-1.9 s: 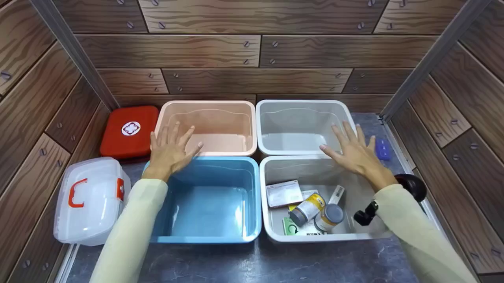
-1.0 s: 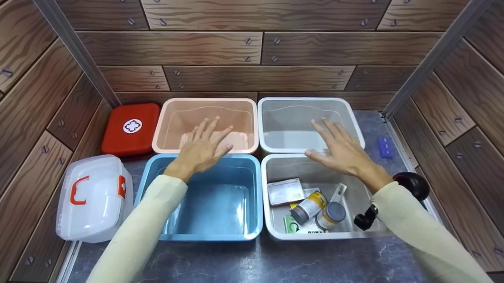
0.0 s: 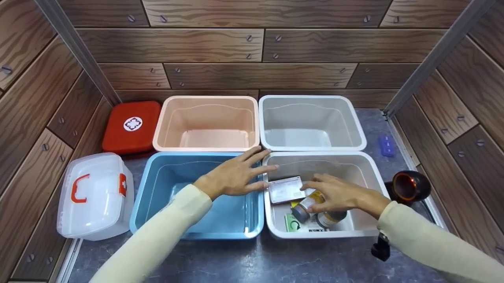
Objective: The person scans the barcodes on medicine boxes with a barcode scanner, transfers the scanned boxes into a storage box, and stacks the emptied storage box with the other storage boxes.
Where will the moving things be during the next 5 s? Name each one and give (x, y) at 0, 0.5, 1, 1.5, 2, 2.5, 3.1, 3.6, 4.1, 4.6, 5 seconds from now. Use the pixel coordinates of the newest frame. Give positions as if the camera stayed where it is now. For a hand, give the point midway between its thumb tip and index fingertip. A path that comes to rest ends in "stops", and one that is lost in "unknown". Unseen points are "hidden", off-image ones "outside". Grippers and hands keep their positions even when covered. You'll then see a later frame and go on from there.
gray-capped medicine bottle with white and yellow label: (331, 217) (325, 218) (333, 200) (342, 182) (331, 185) (334, 195) (333, 184) (329, 180) (334, 177) (361, 172) (383, 168)
right hand: (310, 203) (330, 220) (336, 201) (352, 178) (340, 179) (336, 185) (335, 176) (336, 183) (345, 178) unknown

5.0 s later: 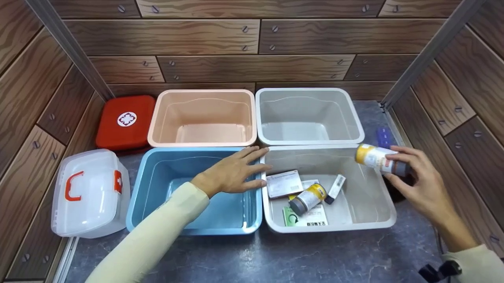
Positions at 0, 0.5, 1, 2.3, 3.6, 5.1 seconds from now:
gray-capped medicine bottle with white and yellow label: (382, 160) (407, 173) (416, 182) (406, 192) (390, 134) hidden
right hand: (390, 170) (418, 177) (425, 184) (414, 197) (398, 139) (314, 123)

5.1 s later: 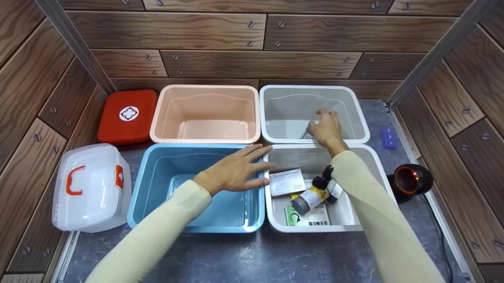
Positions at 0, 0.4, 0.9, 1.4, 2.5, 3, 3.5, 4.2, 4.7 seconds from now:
gray-capped medicine bottle with white and yellow label: (310, 200) (310, 200) (310, 200) (302, 202) (319, 185) (326, 173) (339, 172) (376, 166) (392, 168)
right hand: (319, 122) (317, 134) (311, 174) (304, 204) (322, 186) (338, 171) (351, 170) (386, 169) (404, 169)

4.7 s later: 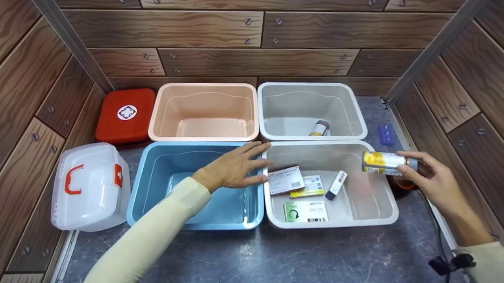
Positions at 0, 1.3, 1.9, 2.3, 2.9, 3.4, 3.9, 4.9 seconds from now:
gray-capped medicine bottle with white and yellow label: (389, 164) (404, 182) (385, 118) (331, 107) (301, 116) (298, 126) stops
right hand: (401, 164) (410, 183) (391, 120) (339, 109) (312, 113) (313, 111) (304, 148) (300, 180)

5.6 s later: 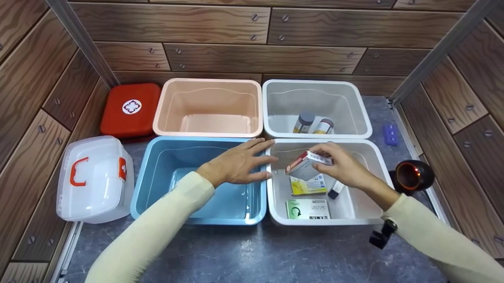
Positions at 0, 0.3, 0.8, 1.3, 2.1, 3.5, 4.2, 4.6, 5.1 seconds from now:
white medicine box with red edge: (308, 166) (331, 167) (396, 151) (424, 166) (403, 187) (404, 172) (375, 91) (311, 74) (252, 89)
right hand: (315, 164) (336, 161) (408, 144) (440, 160) (406, 189) (416, 172) (388, 88) (326, 72) (271, 90)

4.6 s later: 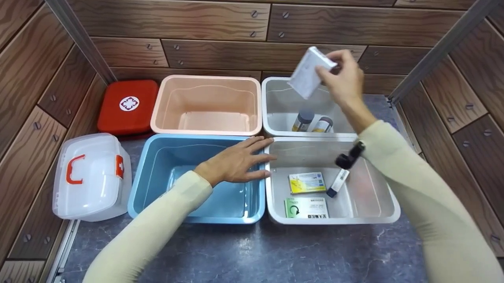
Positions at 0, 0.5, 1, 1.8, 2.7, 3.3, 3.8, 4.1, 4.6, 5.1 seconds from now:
white medicine box with red edge: (311, 72) (251, 87) (230, 112) (238, 123) stops
yellow and white medicine box: (307, 182) (307, 182) (307, 182) (307, 182) (307, 182) (308, 186) (326, 166) (336, 163) (391, 150) (401, 164)
right hand: (326, 70) (270, 88) (248, 112) (280, 126) (312, 182) (317, 184) (330, 163) (345, 162) (404, 151) (412, 172)

